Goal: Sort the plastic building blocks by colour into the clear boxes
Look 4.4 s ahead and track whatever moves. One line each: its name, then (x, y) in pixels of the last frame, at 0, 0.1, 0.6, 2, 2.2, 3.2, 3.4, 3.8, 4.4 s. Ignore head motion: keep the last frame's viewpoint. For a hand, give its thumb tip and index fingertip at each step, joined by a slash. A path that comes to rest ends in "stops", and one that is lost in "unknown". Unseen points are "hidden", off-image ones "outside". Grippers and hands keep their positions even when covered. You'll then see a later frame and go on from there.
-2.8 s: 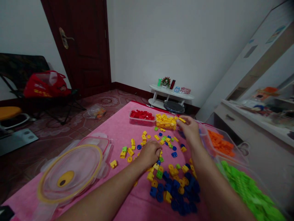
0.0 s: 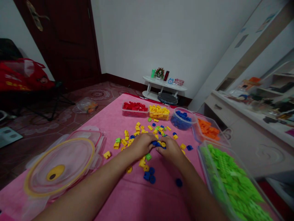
left hand: (155, 145)/(159, 143) (152, 141)/(157, 140) (156, 142)/(158, 138) (163, 137)/(165, 137) (164, 141)/(168, 142) (150, 135)/(152, 137) stops
right hand: (158, 147)/(157, 144) (157, 144)/(155, 139) (165, 140)/(162, 135) (165, 133)/(161, 135) (163, 132)/(161, 136) (196, 100)/(189, 106) (181, 126)/(179, 124) (187, 149)/(184, 145) (174, 134)/(176, 133)

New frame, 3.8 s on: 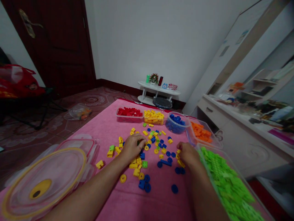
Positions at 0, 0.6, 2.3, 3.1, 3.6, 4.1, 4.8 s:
handful of blue building blocks: hidden hidden hidden hidden (152, 145) (152, 139) (153, 143)
left hand: (145, 140)/(147, 143) (145, 141)/(147, 143) (145, 142)/(146, 145) (144, 141)/(148, 142) (139, 148)/(145, 147) (140, 141)/(143, 138) (136, 143)/(137, 145)
right hand: (182, 153)/(178, 149) (169, 138)/(171, 137) unknown

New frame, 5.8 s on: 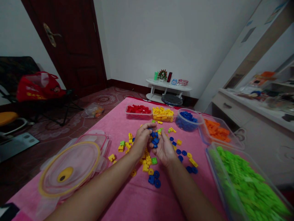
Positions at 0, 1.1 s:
left hand: (152, 130)/(155, 125) (159, 142)/(166, 142)
right hand: (161, 129)/(153, 133) (193, 105)/(190, 111)

